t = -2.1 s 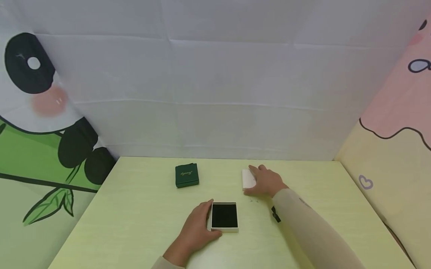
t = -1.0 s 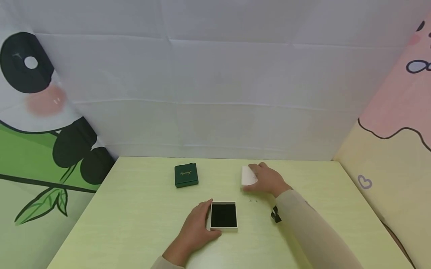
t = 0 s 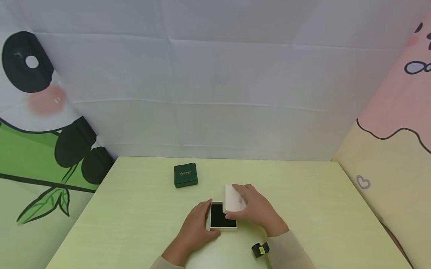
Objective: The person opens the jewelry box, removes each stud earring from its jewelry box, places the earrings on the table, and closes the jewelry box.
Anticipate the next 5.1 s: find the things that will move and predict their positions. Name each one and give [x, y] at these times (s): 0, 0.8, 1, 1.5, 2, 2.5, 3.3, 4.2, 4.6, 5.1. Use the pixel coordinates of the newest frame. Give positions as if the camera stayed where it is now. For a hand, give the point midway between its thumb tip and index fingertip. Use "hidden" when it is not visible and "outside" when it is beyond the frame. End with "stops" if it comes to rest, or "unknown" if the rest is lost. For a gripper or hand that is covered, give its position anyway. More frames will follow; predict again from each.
white box lid with pink flower print: [235, 199] [231, 209] [232, 209] [227, 211] [224, 213] stops
right hand: [223, 200] [218, 210] [218, 210] [214, 210] [214, 211] [216, 214] stops

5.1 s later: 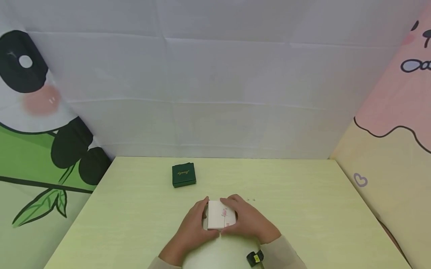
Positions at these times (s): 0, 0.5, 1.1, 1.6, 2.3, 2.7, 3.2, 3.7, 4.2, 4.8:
white box lid with pink flower print: [222, 214] [222, 214] [223, 214] [223, 201] [222, 186] stops
white box base with black insert: hidden [222, 226] [222, 226] [223, 213] [222, 196] [222, 193] [222, 194] [222, 194] [222, 194] hidden
left hand: [209, 212] [209, 212] [210, 212] [210, 200] [210, 185] [210, 182] [210, 182] [209, 180] [188, 172] [170, 175]
right hand: [214, 214] [219, 213] [220, 213] [220, 200] [220, 185] [220, 183] [220, 183] [221, 181] [214, 174] [195, 172]

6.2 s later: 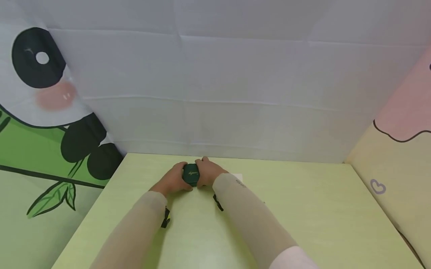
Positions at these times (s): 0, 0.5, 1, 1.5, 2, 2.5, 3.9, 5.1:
green box lid with gold lettering: [191, 174] [190, 175] [196, 177] [208, 183] [220, 195] [228, 207] [229, 216] [229, 215]
green box base with black insert: [193, 183] [192, 185] [198, 187] [208, 195] [219, 208] [226, 220] [227, 227] [226, 226]
left hand: [184, 175] [184, 175] [188, 177] [198, 184] [208, 195] [217, 206] [217, 213] [216, 213]
right hand: [191, 174] [189, 175] [194, 176] [203, 184] [215, 195] [223, 207] [220, 214] [219, 213]

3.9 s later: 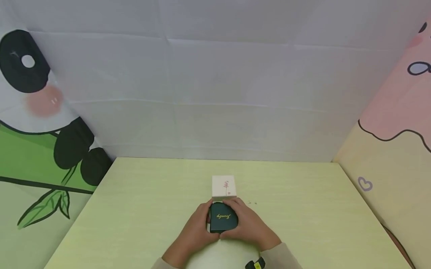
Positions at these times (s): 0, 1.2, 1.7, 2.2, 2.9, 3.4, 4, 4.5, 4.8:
green box lid with gold lettering: [224, 217] [223, 216] [224, 216] [224, 213] [225, 212] [242, 197] [249, 180] [253, 174] [253, 176]
green box base with black insert: [222, 228] [221, 227] [221, 228] [221, 227] [221, 227] [224, 219] [224, 215] stops
right hand: [215, 216] [214, 214] [214, 214] [215, 212] [216, 211] [232, 197] [240, 180] [245, 174] [245, 175]

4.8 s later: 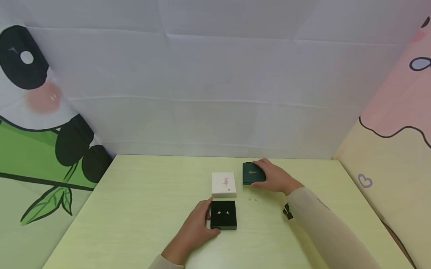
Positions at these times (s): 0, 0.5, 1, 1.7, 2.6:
left hand: [211, 212] [211, 213] [211, 213] [216, 202] [217, 202]
right hand: [246, 172] [245, 177] [244, 178] [246, 165] [237, 182]

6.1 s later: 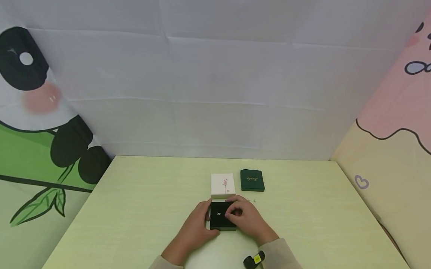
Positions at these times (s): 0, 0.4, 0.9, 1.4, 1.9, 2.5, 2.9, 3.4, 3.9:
silver star stud earring: [226, 214] [227, 213] [245, 203] [254, 201] [255, 202] [256, 202] [256, 202] hidden hidden
right hand: [220, 215] [221, 213] [239, 203] [249, 201] [249, 202] [249, 204] [249, 203] [250, 199] [244, 198]

